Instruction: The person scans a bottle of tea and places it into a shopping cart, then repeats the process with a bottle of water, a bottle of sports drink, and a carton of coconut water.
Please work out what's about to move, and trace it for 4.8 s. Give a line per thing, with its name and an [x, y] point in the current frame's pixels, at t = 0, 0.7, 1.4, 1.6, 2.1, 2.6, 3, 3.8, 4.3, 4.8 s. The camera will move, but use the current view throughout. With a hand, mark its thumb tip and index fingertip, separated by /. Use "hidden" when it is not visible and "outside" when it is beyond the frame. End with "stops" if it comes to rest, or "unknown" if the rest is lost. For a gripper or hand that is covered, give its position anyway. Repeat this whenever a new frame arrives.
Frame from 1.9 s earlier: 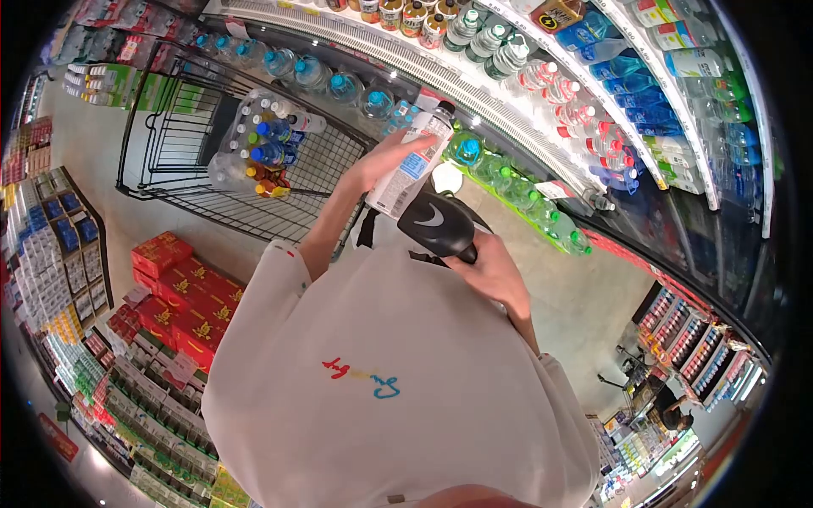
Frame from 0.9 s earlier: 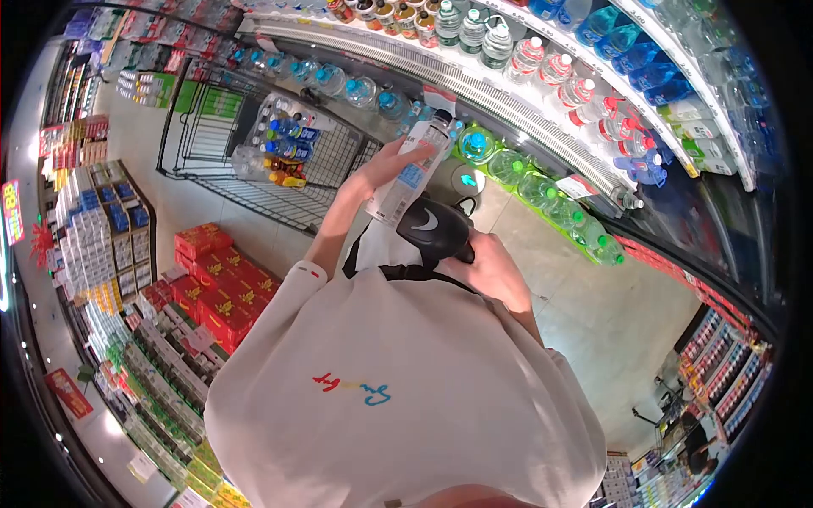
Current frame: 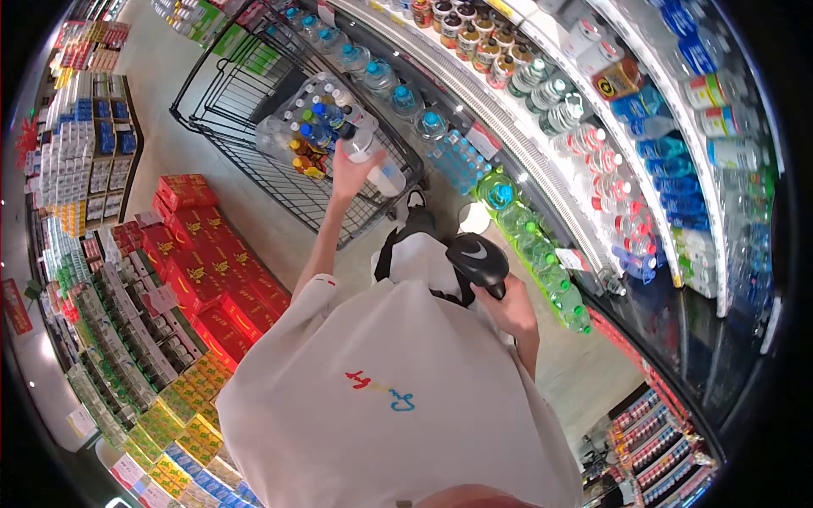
black handheld barcode scanner: [478, 260] [456, 225] [481, 202] [507, 197] [568, 241] [576, 236] [549, 212] [428, 229] [461, 266] [508, 316]
white-label bottle with black cap: [372, 159] [344, 136] stops
white-label bottle with black cap: [581, 36] [581, 36] [581, 36] [581, 36] [582, 46] [549, 36] [482, 93] [429, 168] [460, 199] [513, 261]
left hand: [382, 152]/[361, 138] [351, 129]/[334, 133] [338, 126]/[327, 124] [412, 72]/[400, 63] [591, 47]/[585, 30] [537, 17]/[524, 14] [465, 55]/[500, 67] [453, 140]/[462, 160] [489, 173]/[490, 193] [537, 236]/[527, 247]
right hand: [474, 287]/[479, 273] [442, 240]/[454, 249] [473, 218]/[485, 225] [502, 214]/[508, 213] [562, 254]/[558, 264] [572, 253]/[571, 254] [541, 234]/[543, 235] [429, 263]/[441, 243] [463, 301]/[472, 277] [505, 346]/[512, 325]

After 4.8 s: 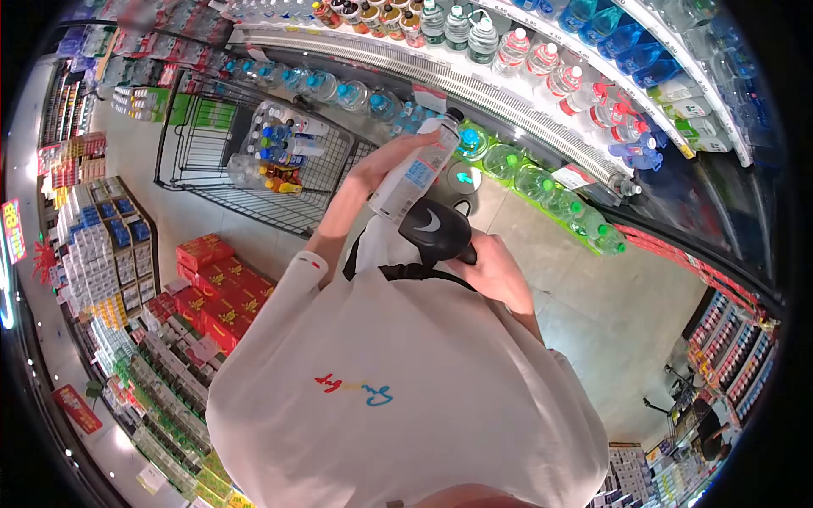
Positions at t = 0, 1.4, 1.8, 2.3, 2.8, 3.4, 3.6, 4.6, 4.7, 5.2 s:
black handheld barcode scanner: [437, 229] [340, 168] [347, 169] [346, 156] [409, 122] [525, 154] [527, 144] [344, 174] [341, 175] [372, 200]
white-label bottle with black cap: [415, 169] [291, 165] [293, 167] [308, 164] [301, 159] stops
white-label bottle with black cap: outside outside outside outside outside outside outside [341, 119] [339, 124] [367, 135]
left hand: [435, 135]/[443, 155] [296, 156]/[287, 158] [296, 162]/[286, 171] [302, 161]/[295, 161] [353, 45]/[345, 42] outside outside [341, 88]/[369, 104] [341, 91]/[368, 108] [370, 98]/[402, 117]
right hand: [446, 263]/[450, 238] [332, 188]/[348, 182] [338, 186]/[351, 184] [338, 171]/[354, 166] [401, 140]/[418, 140] [520, 172]/[527, 174] [523, 164]/[530, 163] [345, 204]/[356, 191] [340, 206]/[352, 192] [378, 232]/[387, 214]

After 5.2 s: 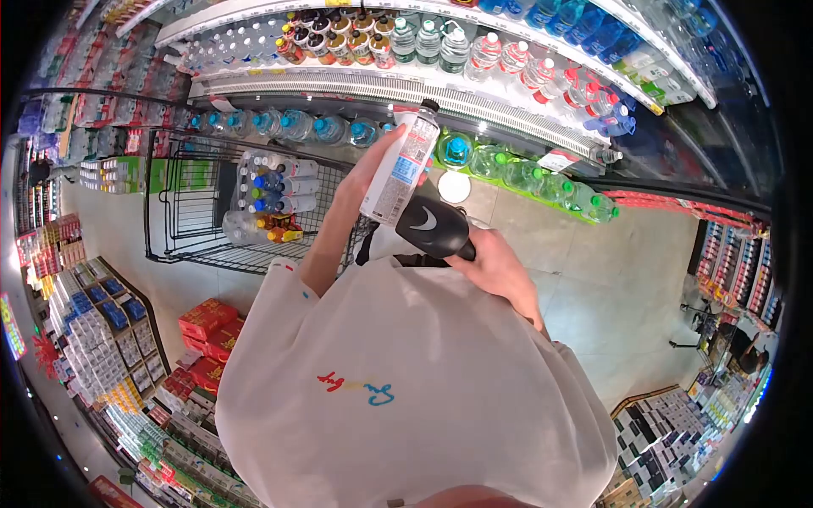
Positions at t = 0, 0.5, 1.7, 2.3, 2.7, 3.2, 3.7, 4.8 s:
black handheld barcode scanner: [434, 227] [501, 244] [421, 236] [380, 209] [385, 204] [393, 186] [484, 155] [549, 145]
white-label bottle with black cap: [401, 164] [460, 182] [378, 189] [293, 222] stops
amber tea bottle with red label: outside outside outside outside outside outside outside [406, 16]
left hand: [400, 127]/[431, 141] [463, 145]/[483, 162] [360, 160]/[390, 163] [297, 214]/[283, 225] [297, 215]/[288, 231] [303, 223]/[302, 226] [407, 52]/[394, 47] [394, 6]/[386, 8]
right hand: [450, 257]/[451, 238] [515, 272]/[514, 251] [443, 262]/[437, 242] [380, 232]/[390, 222] [382, 227]/[392, 219] [392, 208]/[404, 199] [487, 176]/[493, 169] [551, 163]/[553, 162]

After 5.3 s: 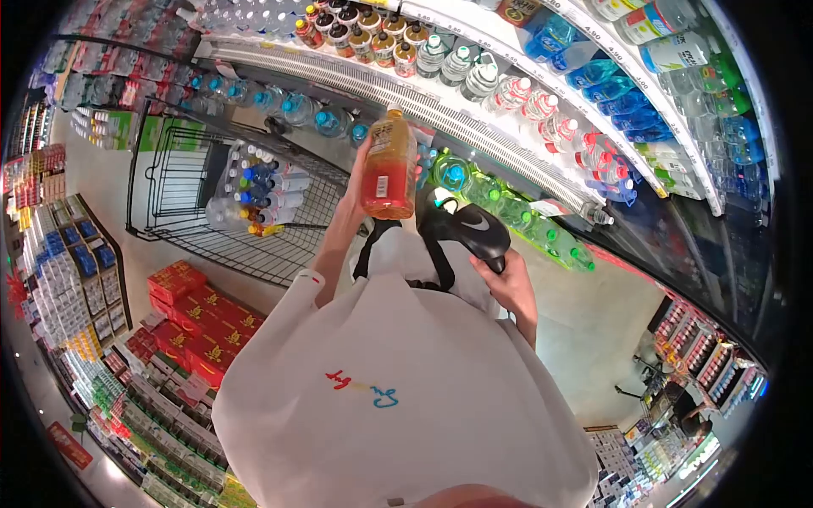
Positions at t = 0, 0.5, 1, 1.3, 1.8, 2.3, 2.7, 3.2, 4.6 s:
black handheld barcode scanner: [481, 234] [384, 270] [409, 292] [447, 308] [478, 328] [461, 320] [421, 291] [380, 263] [400, 264]
amber tea bottle with red label: [389, 165] [370, 203] [390, 221] [425, 234] [444, 266] [420, 259] [362, 232] [295, 218] [299, 178]
left hand: [368, 135]/[409, 143] [377, 181]/[387, 177] [409, 208]/[414, 192] [448, 230]/[445, 211] [465, 256]/[457, 244] [431, 246]/[430, 234] [333, 221]/[361, 212] [291, 214]/[284, 203] [313, 176]/[302, 175]
right hand: [474, 261]/[481, 254] [385, 304]/[395, 288] [414, 321]/[422, 303] [452, 338]/[456, 316] [486, 351]/[485, 334] [474, 344]/[471, 326] [421, 320]/[423, 302] [377, 290]/[389, 281] [390, 282]/[402, 279]

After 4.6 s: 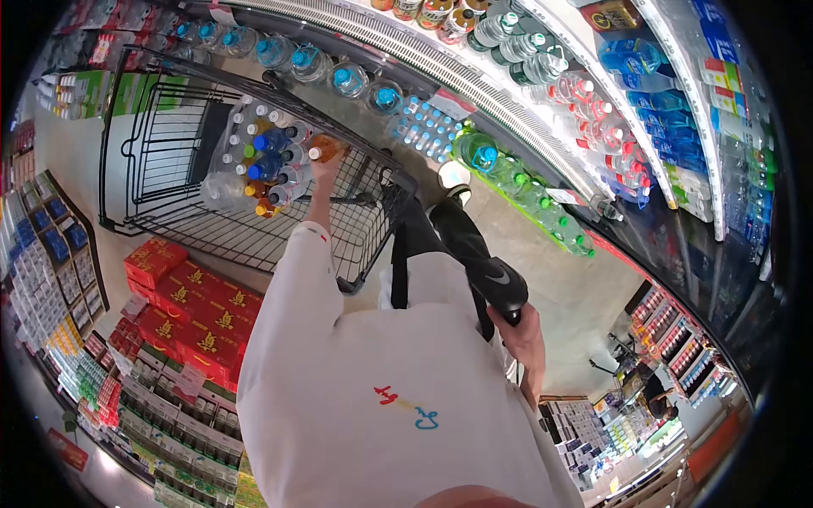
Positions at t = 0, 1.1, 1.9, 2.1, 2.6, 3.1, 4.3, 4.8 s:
black handheld barcode scanner: [500, 286] [491, 270] [480, 281] [481, 283] [493, 294] [500, 282] [608, 260] [611, 252]
amber tea bottle with red label: [324, 150] [290, 218] [291, 214] [317, 205] [323, 143] stops
blue sports drink bottle: [630, 57] [630, 57] [630, 57] [630, 57] [630, 57] [630, 57] [627, 66] [612, 91]
left hand: [344, 149]/[327, 147] [301, 212]/[288, 217] [305, 207]/[289, 219] [323, 200]/[312, 203] [338, 140]/[318, 148] [365, 166]/[347, 166] [639, 68]/[628, 47] [620, 79]/[604, 72]
right hand: [492, 307]/[499, 300] [485, 296]/[497, 292] [472, 309]/[481, 298] [473, 310]/[481, 300] [484, 319]/[490, 316] [493, 311]/[502, 301] [605, 278]/[600, 272] [607, 270]/[603, 262]

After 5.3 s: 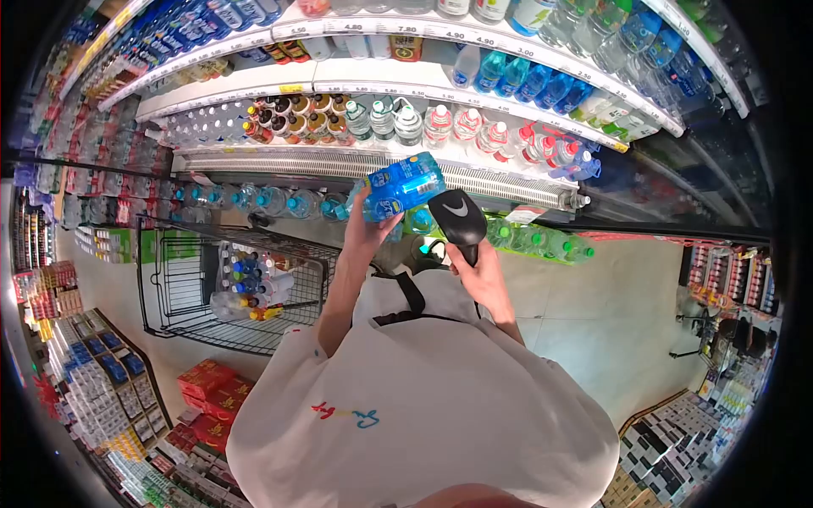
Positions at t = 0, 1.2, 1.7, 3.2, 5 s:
black handheld barcode scanner: [459, 220] [392, 279] [455, 274] [369, 292] hidden
blue sports drink bottle: [398, 188] [353, 220] [403, 230] [287, 291] hidden
left hand: [366, 188]/[378, 188] [314, 226]/[337, 217] [364, 241]/[380, 227] [283, 281]/[274, 297] outside
right hand: [448, 248]/[456, 240] [376, 306]/[392, 304] [447, 308]/[459, 283] [364, 313]/[380, 320] [418, 179]/[420, 161]

